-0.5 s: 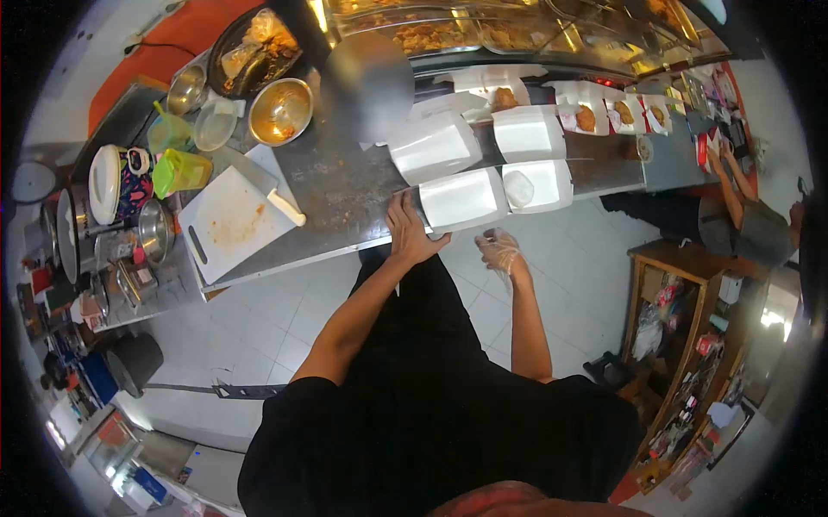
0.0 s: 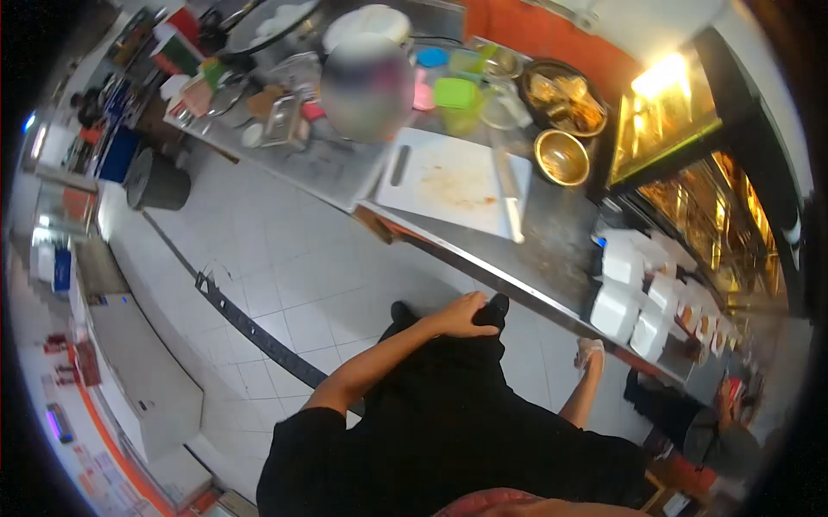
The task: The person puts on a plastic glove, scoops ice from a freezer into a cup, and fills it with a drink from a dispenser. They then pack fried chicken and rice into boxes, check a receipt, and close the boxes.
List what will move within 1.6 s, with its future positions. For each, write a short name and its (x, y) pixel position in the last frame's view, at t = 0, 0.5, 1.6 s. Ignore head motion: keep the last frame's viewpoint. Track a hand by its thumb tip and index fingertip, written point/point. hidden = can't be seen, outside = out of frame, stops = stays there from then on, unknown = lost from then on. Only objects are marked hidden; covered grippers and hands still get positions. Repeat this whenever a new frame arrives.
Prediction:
left hand: (492, 333)/(482, 295) (293, 304)/(288, 309) (263, 289)/(265, 295)
right hand: (578, 336)/(575, 346) (279, 78)/(286, 73) (313, 72)/(322, 71)

